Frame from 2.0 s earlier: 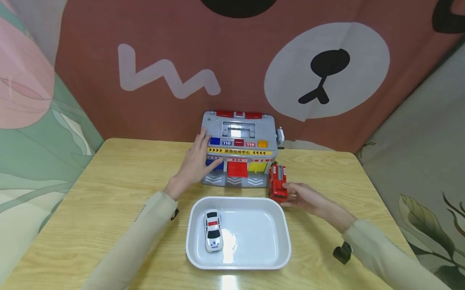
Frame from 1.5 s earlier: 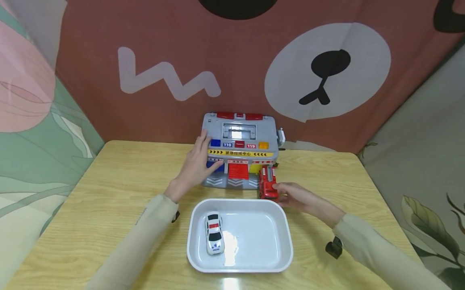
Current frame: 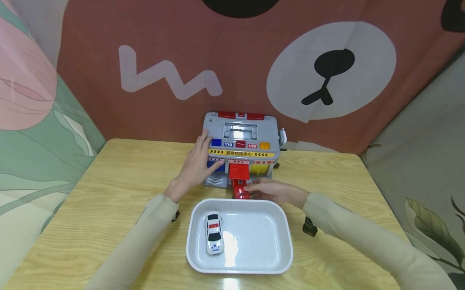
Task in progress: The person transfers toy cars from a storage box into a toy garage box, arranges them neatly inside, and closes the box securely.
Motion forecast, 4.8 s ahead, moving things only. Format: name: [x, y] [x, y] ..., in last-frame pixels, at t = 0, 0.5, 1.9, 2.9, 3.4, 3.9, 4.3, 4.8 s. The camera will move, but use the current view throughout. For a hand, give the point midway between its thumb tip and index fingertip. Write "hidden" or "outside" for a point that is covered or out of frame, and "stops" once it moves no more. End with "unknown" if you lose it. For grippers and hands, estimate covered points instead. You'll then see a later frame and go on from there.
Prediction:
right hand: [246, 189] [246, 186] [243, 184] [248, 174] [249, 163] stops

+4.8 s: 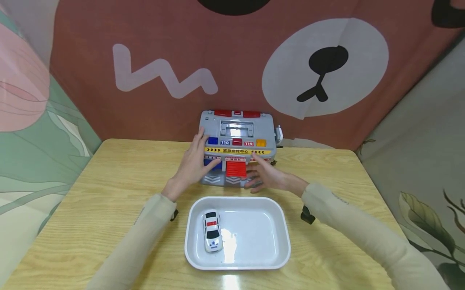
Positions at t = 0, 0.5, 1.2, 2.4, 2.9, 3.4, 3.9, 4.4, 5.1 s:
right hand: [248, 162] [248, 164] [258, 167] [229, 152] [228, 152] [230, 152] [229, 151] stops

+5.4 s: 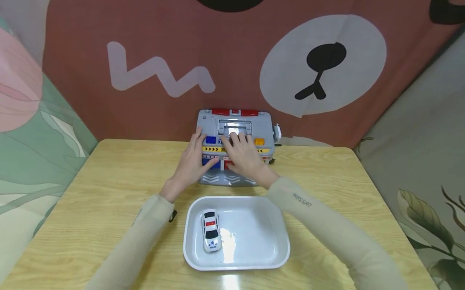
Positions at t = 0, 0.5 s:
right hand: [225, 151] [248, 144]

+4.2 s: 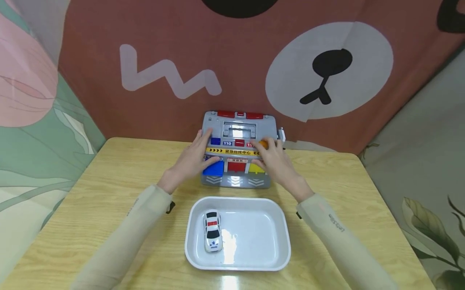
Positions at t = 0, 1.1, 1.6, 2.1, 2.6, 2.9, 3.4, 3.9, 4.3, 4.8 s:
white toy police car: [212, 230] [212, 230] [212, 230] [215, 228] [220, 228] [221, 227] [225, 227] [228, 227] [229, 227] [219, 213]

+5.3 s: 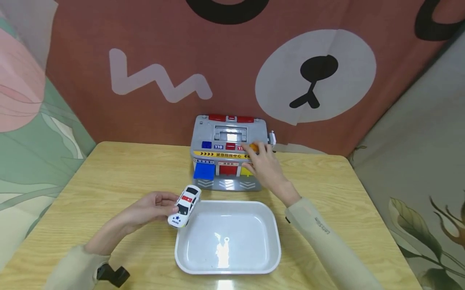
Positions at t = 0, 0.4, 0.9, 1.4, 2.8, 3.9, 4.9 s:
white toy police car: [185, 206] [178, 200] [180, 191] [193, 187] [205, 186] hidden hidden
left hand: [181, 204] [174, 197] [175, 190] [189, 188] [203, 189] [202, 179] [199, 167]

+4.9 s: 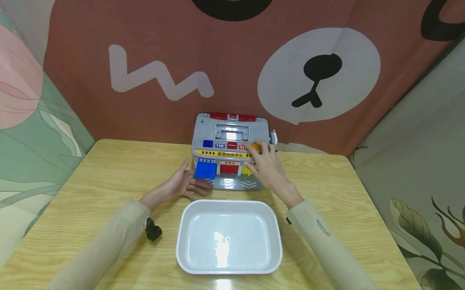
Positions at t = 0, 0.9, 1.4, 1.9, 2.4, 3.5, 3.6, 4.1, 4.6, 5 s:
left hand: [200, 166] [201, 167] [193, 166] [188, 157] [206, 146] [219, 155] stops

